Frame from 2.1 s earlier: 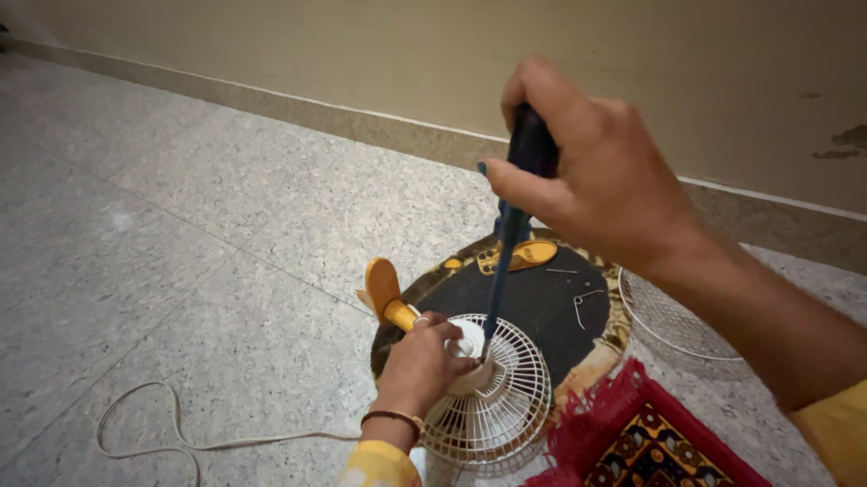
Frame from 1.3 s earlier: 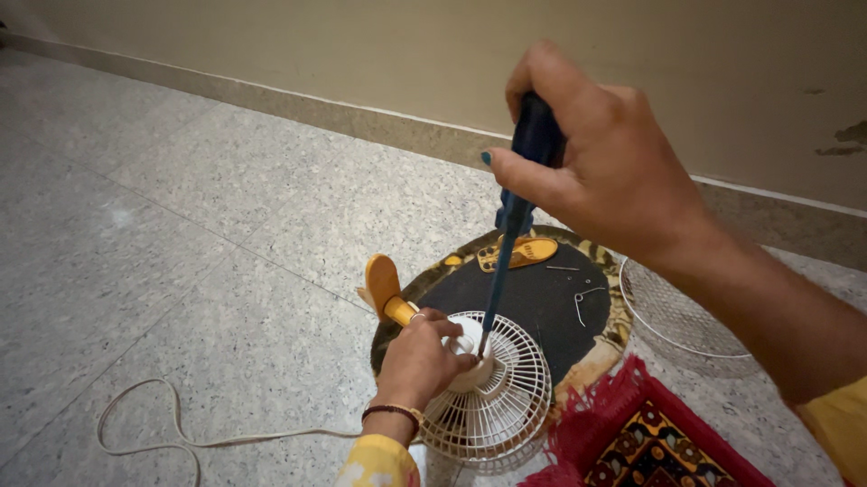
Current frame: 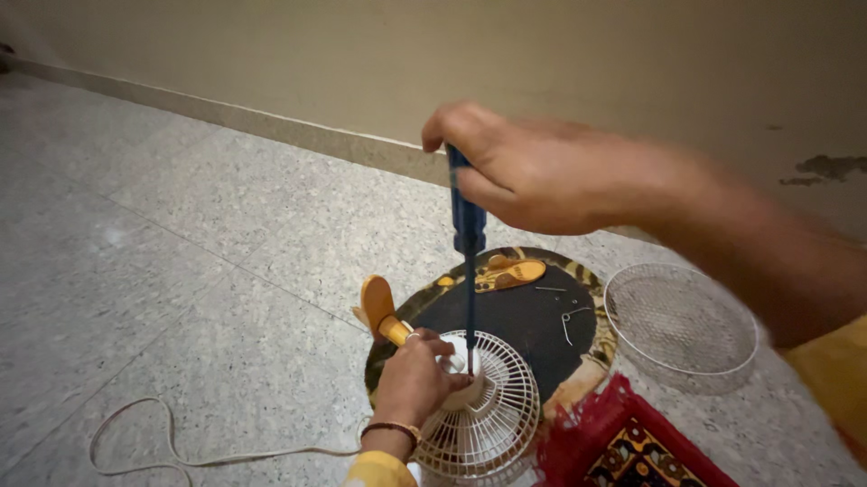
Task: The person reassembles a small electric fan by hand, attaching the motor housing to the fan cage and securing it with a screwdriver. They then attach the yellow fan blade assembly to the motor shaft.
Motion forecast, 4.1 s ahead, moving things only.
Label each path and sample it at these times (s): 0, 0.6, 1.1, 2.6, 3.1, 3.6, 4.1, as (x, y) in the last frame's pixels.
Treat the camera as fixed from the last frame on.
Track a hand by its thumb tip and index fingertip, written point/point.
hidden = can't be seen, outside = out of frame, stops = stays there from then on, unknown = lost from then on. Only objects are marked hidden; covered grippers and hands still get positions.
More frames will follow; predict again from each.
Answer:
blue screwdriver: (469, 243) (458, 244) (458, 254) (464, 246) (462, 255) (459, 233) (443, 239)
left hand: (469, 383)/(450, 355) (469, 380)/(451, 351) (478, 368)/(458, 322) (484, 254)/(461, 226) (470, 393)/(482, 350) (476, 400)/(466, 349) (477, 401)/(464, 346)
right hand: (438, 172)/(425, 139) (415, 185)/(405, 163) (396, 174)/(482, 193) (450, 200)/(411, 166) (424, 185)/(427, 188) (432, 159)/(422, 131) (385, 155)/(414, 150)

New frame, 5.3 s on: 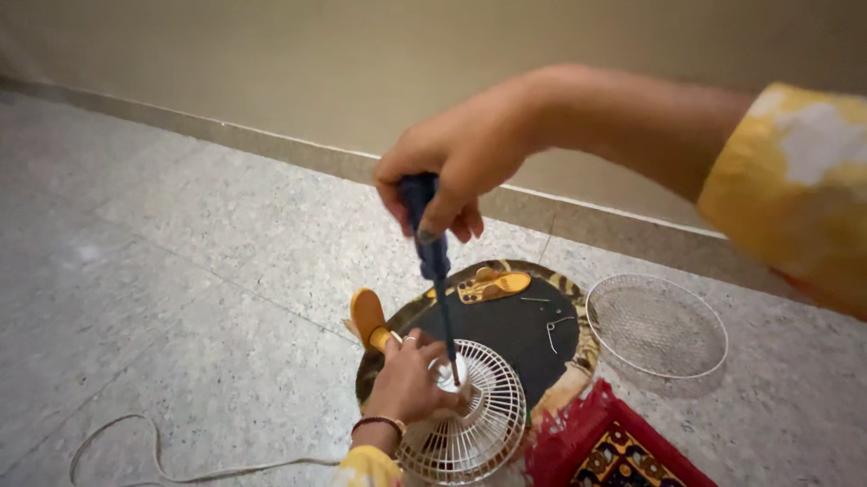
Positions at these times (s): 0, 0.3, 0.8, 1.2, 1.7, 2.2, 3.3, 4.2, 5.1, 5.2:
blue screwdriver: (435, 266) (432, 250) (431, 251) (443, 237) (443, 243) (455, 237) (435, 260) (403, 272) (438, 256) (449, 253)
left hand: (460, 407)/(446, 352) (463, 405)/(449, 358) (463, 407)/(449, 357) (465, 401)/(449, 349) (467, 394)/(447, 348) (469, 401)/(449, 352) (466, 405)/(448, 357) (468, 408)/(468, 351) (467, 408)/(459, 359) (471, 401)/(457, 355)
right hand: (420, 240)/(412, 228) (387, 204)/(418, 195) (389, 197)/(431, 175) (400, 205)/(421, 179) (396, 199)/(415, 188) (402, 180)/(454, 183) (379, 235)/(418, 202) (323, 207)/(349, 191) (381, 239)/(441, 209) (374, 199)/(440, 191)

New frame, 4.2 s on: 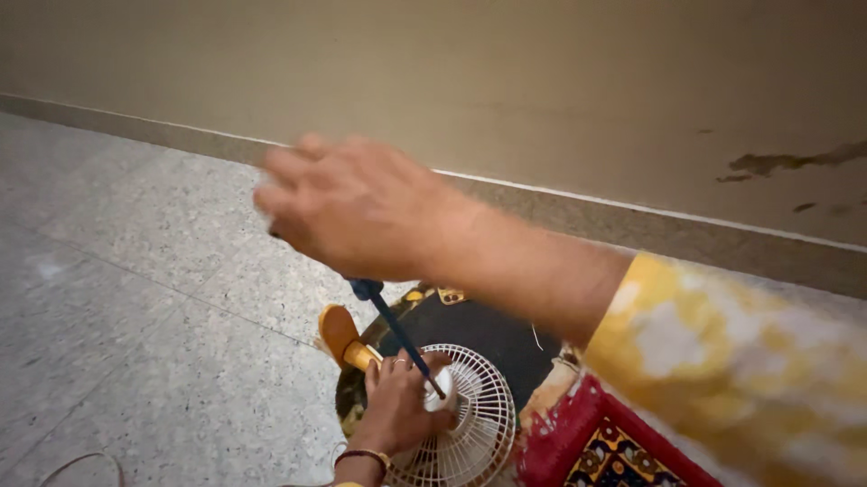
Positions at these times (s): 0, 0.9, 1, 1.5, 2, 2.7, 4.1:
blue screwdriver: (367, 288) (406, 265) (418, 260) (391, 272) (376, 276) (401, 263) (413, 275)
right hand: (271, 226)/(301, 206) (343, 252)/(405, 216) (334, 209)/(403, 196) (298, 269)/(358, 224) (293, 243)/(337, 213) (328, 241)/(389, 212) (310, 185)/(370, 193)

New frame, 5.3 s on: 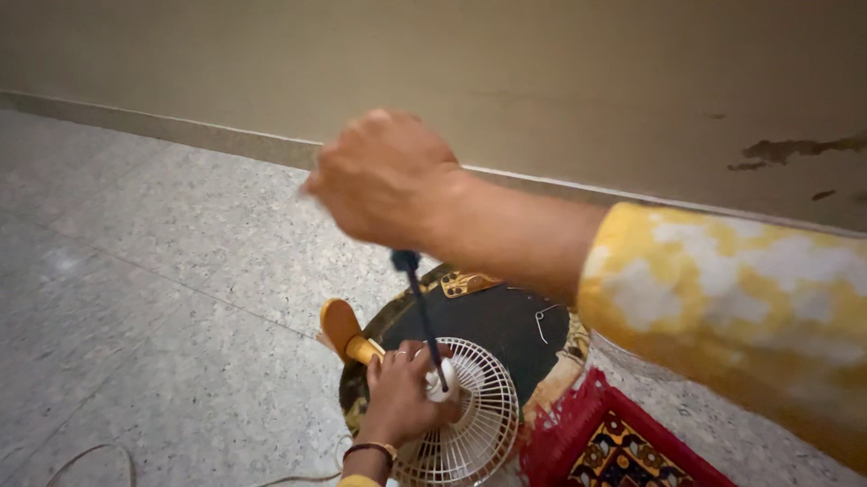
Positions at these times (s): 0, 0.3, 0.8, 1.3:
blue screwdriver: (405, 261) (406, 265) (412, 288) (390, 258)
right hand: (313, 185)/(384, 204) (288, 240)/(346, 218) (316, 201)/(367, 202) (300, 223)/(367, 202)

